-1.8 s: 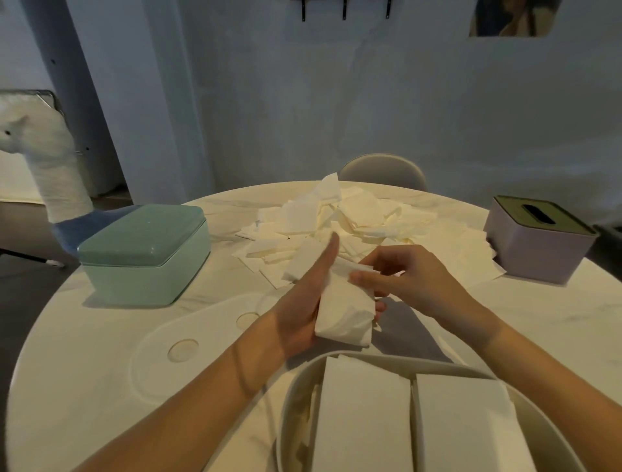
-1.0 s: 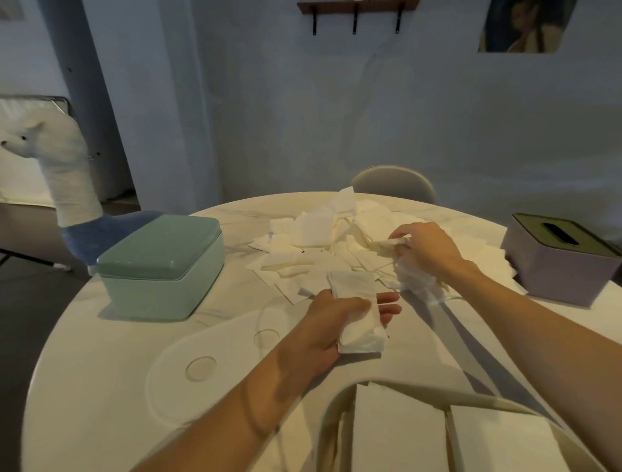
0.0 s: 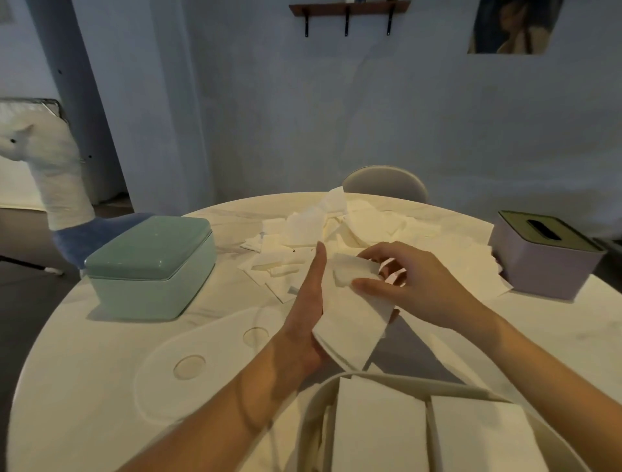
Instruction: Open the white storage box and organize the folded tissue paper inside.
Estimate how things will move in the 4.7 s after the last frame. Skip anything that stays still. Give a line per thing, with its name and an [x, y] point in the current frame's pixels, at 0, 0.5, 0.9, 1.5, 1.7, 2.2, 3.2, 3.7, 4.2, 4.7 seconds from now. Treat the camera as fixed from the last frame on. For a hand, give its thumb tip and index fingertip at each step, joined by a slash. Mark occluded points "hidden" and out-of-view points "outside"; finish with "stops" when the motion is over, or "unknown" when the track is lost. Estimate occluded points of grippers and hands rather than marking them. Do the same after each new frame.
stack of folded white tissues: [348, 316] [344, 315] [347, 312] [353, 316] [346, 322] [346, 311] [332, 300] [333, 301] [351, 327] [352, 313]
folded white tissue: [355, 309] [354, 309] [356, 298] [357, 299] [359, 289] [346, 307] hidden hidden hidden hidden
small bunch of white tissues: hidden hidden hidden hidden hidden hidden [356, 245] [385, 230] [383, 304] [419, 255]
left hand: [330, 246]/[366, 262] [329, 251]/[349, 264] [355, 267]/[360, 281] [336, 261]/[372, 287] [325, 257]/[366, 280] [371, 290]/[373, 288] [348, 277]/[345, 281] [334, 265]/[340, 274] [368, 276]/[382, 289] [373, 307]/[376, 287]
right hand: [352, 278]/[358, 258] [360, 288]/[366, 270] [372, 273]/[362, 268] [368, 268]/[371, 259] [376, 258]/[374, 246] [372, 273]/[376, 263] [373, 236]/[371, 229] [397, 203]/[382, 203] [371, 262]/[359, 261] [427, 238]/[412, 233]

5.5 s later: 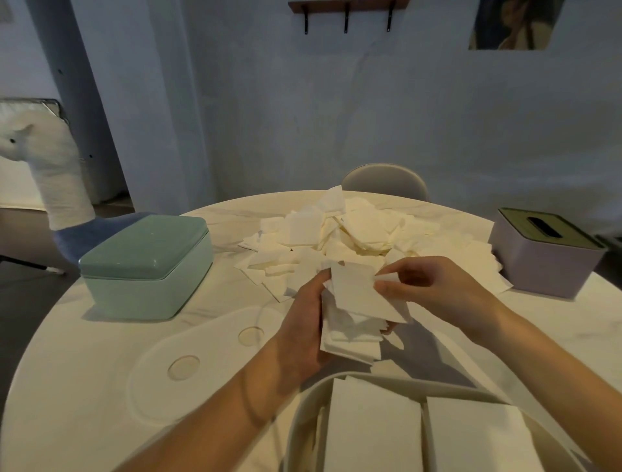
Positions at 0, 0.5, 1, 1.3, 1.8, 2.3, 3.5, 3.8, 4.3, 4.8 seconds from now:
stack of folded white tissues: [351, 321] [343, 303] [343, 308] [352, 313] [347, 309] [371, 324] [335, 305] [334, 310] [351, 317] [363, 322]
small bunch of white tissues: [369, 291] [414, 282] [400, 314] [402, 320] [409, 311] [383, 309] [371, 294] [368, 297] [358, 317] [365, 318]
left hand: [340, 264]/[363, 278] [346, 270]/[348, 264] [344, 252]/[361, 270] [354, 256]/[381, 273] [359, 280]/[377, 282] [388, 295]/[396, 292] [359, 311]/[360, 281] [356, 313]/[361, 284] [343, 256]/[360, 281] [388, 304]/[385, 292]
right hand: [373, 280]/[373, 275] [417, 234]/[392, 245] [377, 271]/[372, 260] [367, 284]/[379, 275] [386, 261]/[377, 262] [367, 253]/[376, 253] [368, 299]/[367, 256] [384, 278]/[377, 268] [385, 280]/[369, 280] [368, 304]/[358, 273]

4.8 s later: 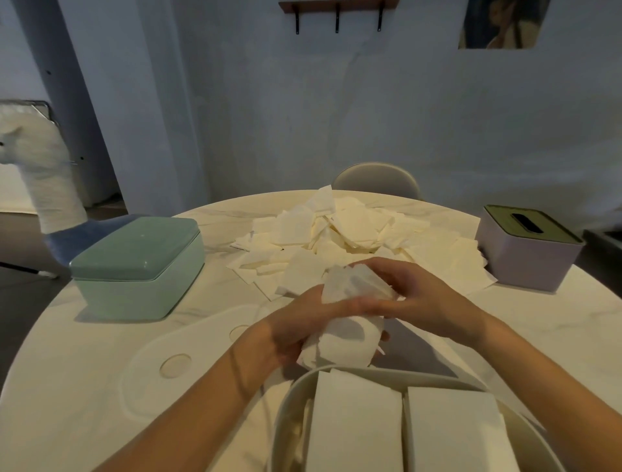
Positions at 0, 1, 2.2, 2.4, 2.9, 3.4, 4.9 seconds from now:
stack of folded white tissues: [350, 317] [344, 294] [347, 298] [350, 297] [352, 296] [362, 312] [355, 296]
left hand: [373, 300]/[372, 288] [312, 258]/[312, 258] [331, 259]/[329, 263] [321, 259]/[329, 259] [323, 226]/[334, 273] [386, 299]/[384, 286] [354, 293]/[337, 271]
right hand: [354, 299]/[345, 270] [353, 289]/[363, 250] [360, 301]/[349, 260] [360, 296]/[354, 259] [366, 276]/[363, 234] [367, 263]/[361, 250] [366, 293]/[360, 274]

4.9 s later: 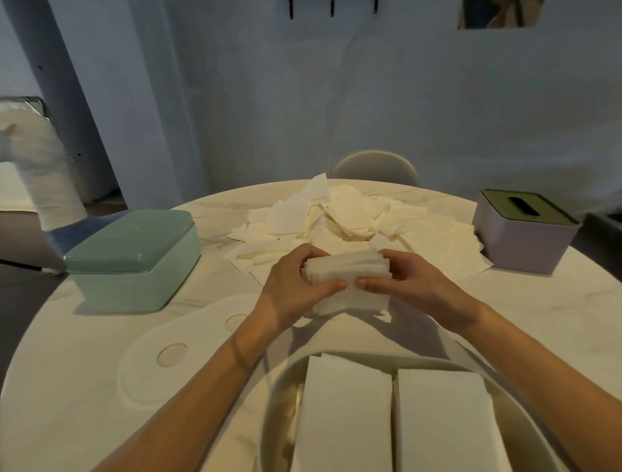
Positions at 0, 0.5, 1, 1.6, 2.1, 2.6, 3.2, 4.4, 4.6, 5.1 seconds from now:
stack of folded white tissues: [348, 282] [340, 284] [345, 286] [383, 282] [448, 404] [452, 435] [448, 440] [446, 398] stops
loose bunch of white tissues: hidden hidden hidden hidden hidden hidden hidden [424, 234] [430, 218] [368, 247]
left hand: [347, 279]/[330, 259] [310, 246]/[315, 247] [347, 294]/[334, 267] [371, 277]/[362, 266] [471, 438]/[403, 361] outside/[444, 367] outside/[448, 380] [346, 243]/[355, 257] [347, 238]/[351, 250] [328, 226]/[339, 225]
right hand: [359, 280]/[354, 260] [328, 287]/[351, 229] [359, 287]/[353, 256] [424, 252]/[396, 258] [436, 335]/[429, 336] outside/[451, 373] outside/[444, 389] [436, 233]/[425, 227] [444, 207]/[438, 207] [378, 235]/[373, 236]

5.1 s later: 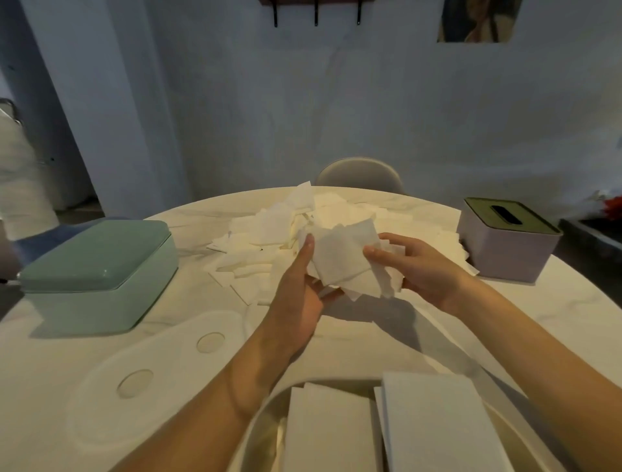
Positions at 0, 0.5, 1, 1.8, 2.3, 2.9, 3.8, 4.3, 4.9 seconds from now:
loose bunch of white tissues: [354, 258] [370, 261] [362, 269] [355, 261] [358, 293] [358, 283] [360, 315] [354, 296] [349, 305]
left hand: [313, 237]/[324, 235] [337, 271]/[329, 264] [326, 266]/[323, 267] [306, 257]/[298, 242] [322, 251]/[320, 241] [319, 242]/[314, 245] [348, 263]/[369, 279] [330, 269]/[365, 280] [332, 251]/[352, 260]
right hand: [364, 246]/[359, 247] [389, 237]/[385, 233] [388, 250]/[385, 245] [416, 247]/[407, 258] [354, 256]/[348, 246] [367, 236]/[354, 243] [351, 289]/[342, 268] [373, 246]/[361, 246] [360, 261]/[361, 249]

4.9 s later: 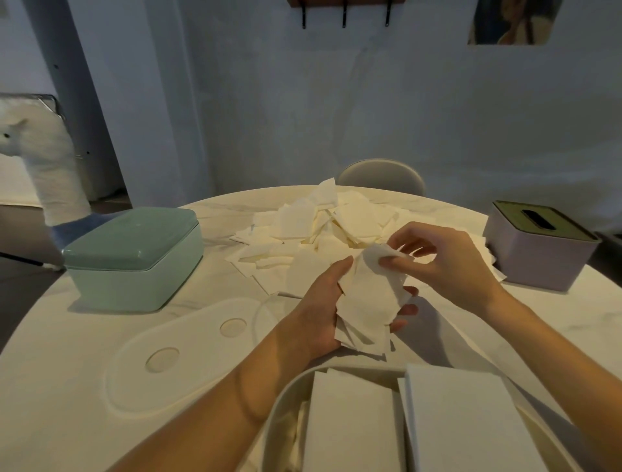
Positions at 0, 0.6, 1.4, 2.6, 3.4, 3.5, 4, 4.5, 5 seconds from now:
loose bunch of white tissues: [370, 300] [366, 295] [368, 287] [383, 288] [390, 289] [391, 294] [386, 300] [381, 293] [363, 307]
left hand: [356, 245]/[375, 256] [355, 256]/[369, 269] [351, 242]/[370, 263] [347, 243]/[376, 246] [338, 252]/[358, 261] [340, 248]/[366, 265] [362, 257]/[374, 264] [374, 264]/[381, 259] [379, 257]/[390, 269]
right hand: [385, 256]/[385, 245] [370, 287]/[375, 249] [395, 241]/[394, 235] [385, 250]/[380, 248] [392, 252]/[387, 251] [393, 260]/[382, 256] [386, 266]/[386, 260] [401, 258]/[379, 247] [375, 284]/[365, 260]

